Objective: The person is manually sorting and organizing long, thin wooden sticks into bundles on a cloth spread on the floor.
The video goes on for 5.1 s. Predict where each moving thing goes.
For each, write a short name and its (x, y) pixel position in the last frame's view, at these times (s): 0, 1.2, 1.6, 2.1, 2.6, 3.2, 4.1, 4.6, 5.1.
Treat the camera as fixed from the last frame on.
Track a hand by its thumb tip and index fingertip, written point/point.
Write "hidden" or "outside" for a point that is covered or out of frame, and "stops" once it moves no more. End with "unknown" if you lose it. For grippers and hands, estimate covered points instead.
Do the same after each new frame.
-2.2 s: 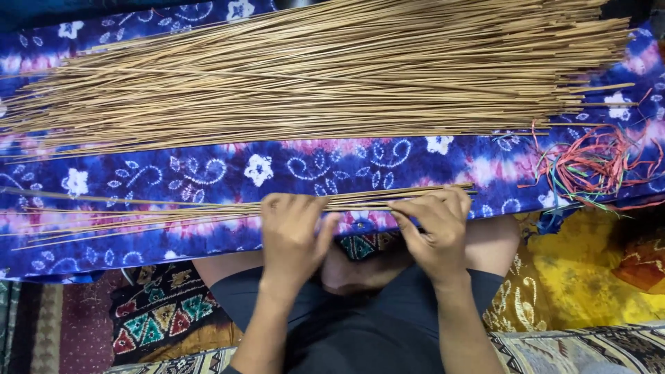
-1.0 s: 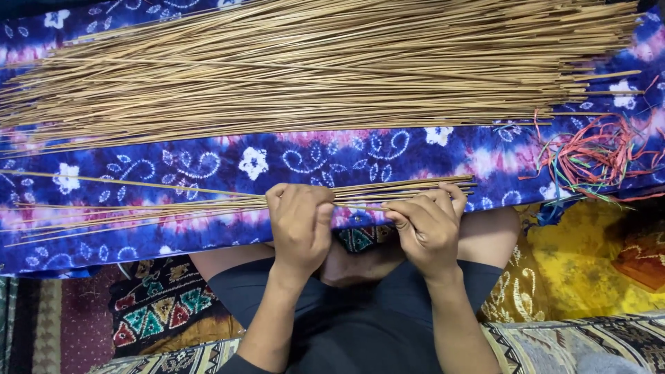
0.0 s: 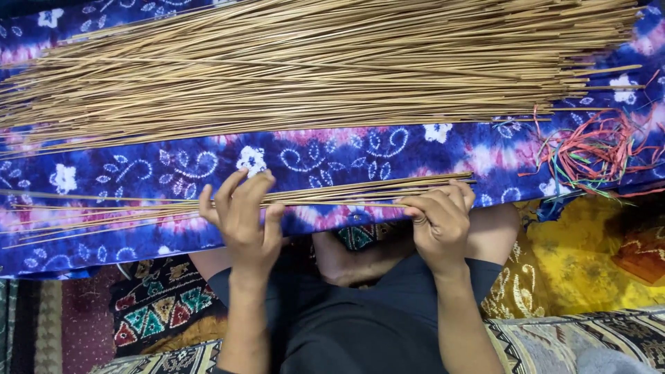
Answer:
left hand: (286, 209)/(273, 178) (272, 201)/(261, 202) (259, 194)/(258, 193) (284, 210)/(266, 192) (284, 198)/(265, 196) (288, 184)/(275, 201) (306, 189)/(290, 192) (314, 202)/(294, 206) (321, 196)/(308, 190)
right hand: (403, 213)/(398, 202) (411, 187)/(402, 188) (439, 174)/(431, 171) (434, 203)/(436, 193) (449, 185)/(445, 182) (514, 162)/(454, 133) (464, 158)/(475, 145) (463, 161)/(413, 152) (408, 189)/(408, 181)

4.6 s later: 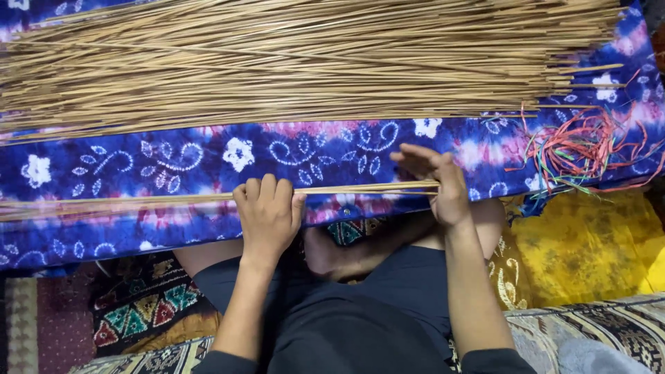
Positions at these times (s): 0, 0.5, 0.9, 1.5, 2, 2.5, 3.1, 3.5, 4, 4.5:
small bundle of thin wooden sticks: (226, 196) (232, 192) (236, 196) (235, 206) stops
long thin wooden stick: hidden hidden hidden hidden (256, 129) (261, 125) (263, 136) (265, 135) (261, 136) (271, 157)
left hand: (307, 195)/(287, 199) (314, 189)/(300, 182) (274, 194)/(268, 189) (278, 193)/(269, 182) (281, 148)/(277, 131) (283, 145)/(276, 125) (265, 134)/(255, 138) (273, 133)/(259, 139) (274, 135)/(260, 140) (289, 154)/(275, 161)
right hand: (454, 153)/(405, 145) (400, 181)/(400, 174) (415, 183)/(417, 174) (423, 173)/(419, 164) (392, 142)/(387, 123) (398, 136)/(387, 118) (400, 132)/(393, 117) (396, 131)/(391, 126) (398, 130)/(391, 127) (373, 151)/(373, 151)

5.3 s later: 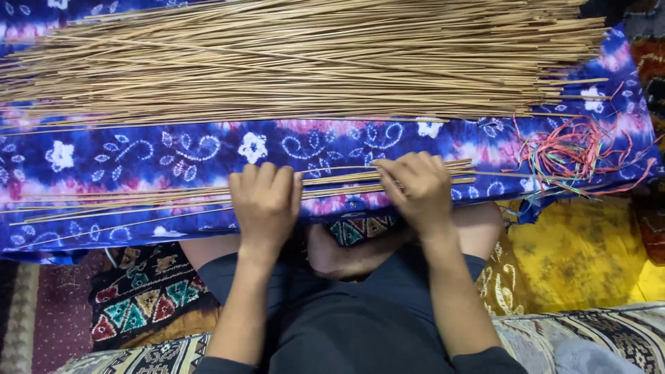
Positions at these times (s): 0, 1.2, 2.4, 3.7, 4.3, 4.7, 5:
long thin wooden stick: (296, 173) (298, 183) (298, 192) (293, 200) stops
left hand: (298, 171)/(289, 177) (299, 178)/(292, 180) (281, 187)/(280, 192) (315, 190)/(316, 192) (272, 186)/(267, 185) (308, 195)/(302, 194) (313, 195)/(303, 197)
right hand: (381, 172)/(379, 167) (361, 167)/(359, 166) (374, 178)/(376, 178) (358, 186)/(356, 184) (389, 186)/(383, 181) (358, 196)/(352, 192) (351, 196)/(346, 191)

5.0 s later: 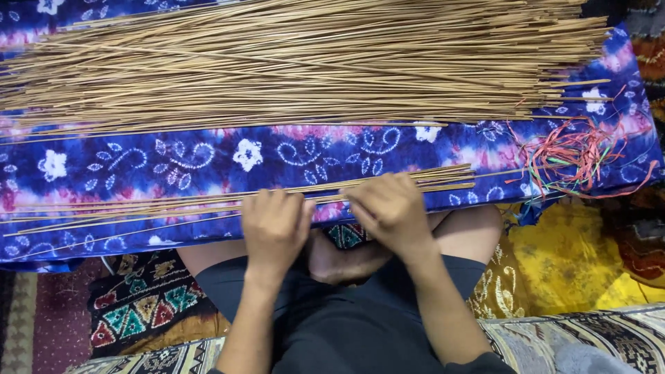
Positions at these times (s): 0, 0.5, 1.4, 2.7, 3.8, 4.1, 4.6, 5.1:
long thin wooden stick: (288, 205) (288, 206) (288, 207) (274, 196) (279, 209) (283, 211) (281, 212) (272, 212)
left hand: (312, 197)/(303, 200) (336, 196)/(332, 198) (331, 198)/(321, 201) (286, 194)/(280, 192) (339, 191)/(324, 199) (314, 184)/(298, 198) (307, 205)/(302, 209) (274, 212)/(275, 213)
right hand: (351, 198)/(346, 194) (340, 199)/(337, 197) (358, 197)/(355, 195) (391, 181)/(390, 180) (364, 193)/(370, 194) (374, 187)/(380, 187) (349, 203)/(349, 203) (366, 196)/(364, 196)

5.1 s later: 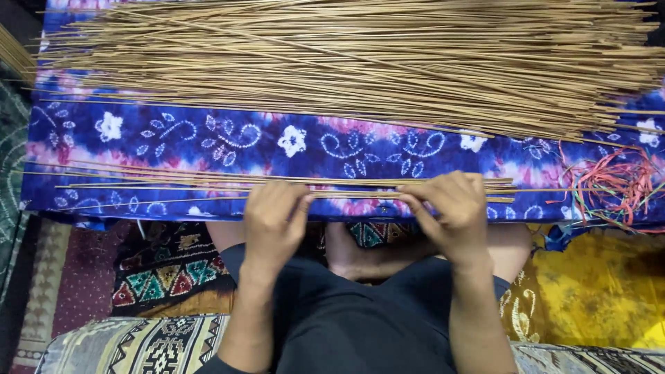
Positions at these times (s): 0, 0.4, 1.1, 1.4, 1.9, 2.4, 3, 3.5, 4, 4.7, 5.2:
small bundle of thin wooden sticks: (281, 186) (281, 186) (281, 186) (281, 186) (281, 186) (281, 186) (284, 182) (278, 182) (272, 184) (266, 174) (279, 169)
long thin wooden stick: (310, 195) (309, 198) (312, 172) (302, 184) (306, 181) (299, 183) (290, 173) hidden hidden hidden hidden
left hand: (312, 195)/(313, 196) (310, 192)/(313, 196) (275, 172)/(270, 177) (303, 178)/(300, 181) (311, 175)/(307, 176) (332, 178)/(331, 181) (300, 180)/(294, 172) (310, 189)/(289, 180) (311, 190)/(288, 183) (272, 164)/(258, 177) (299, 162)/(285, 173)
right hand: (402, 193)/(401, 192) (398, 193)/(400, 194) (425, 178)/(425, 177) (394, 185)/(392, 182) (433, 182)/(430, 177) (428, 188)/(426, 184) (456, 198)/(470, 170) (457, 203)/(468, 194) (456, 206)/(468, 198) (558, 177)/(525, 150) (557, 164)/(504, 139)

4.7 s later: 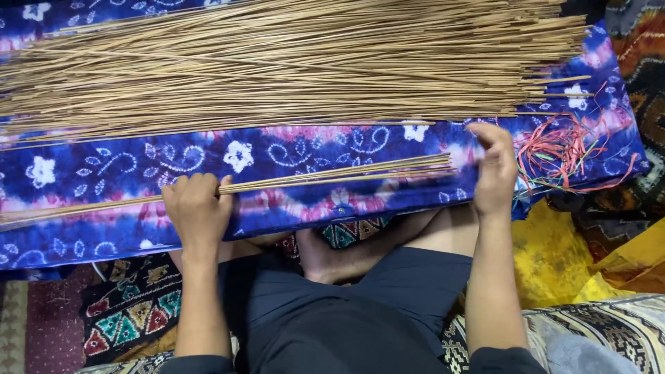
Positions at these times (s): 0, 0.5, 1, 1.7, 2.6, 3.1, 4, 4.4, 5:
small bundle of thin wooden sticks: (229, 189) (237, 183) (245, 182) (243, 184) (243, 180) (248, 179) stops
left hand: (230, 179)/(217, 194) (257, 172)/(243, 186) (284, 180)/(266, 180) (285, 183)/(263, 180) (278, 178)/(267, 175) stops
right hand: (496, 150)/(467, 129) (499, 137)/(450, 121) (485, 136)/(456, 123) (428, 168)/(424, 155) (434, 159)/(434, 152) (447, 156)/(444, 150) (445, 152)/(443, 148) (449, 149)/(450, 144) (444, 154)/(446, 146)

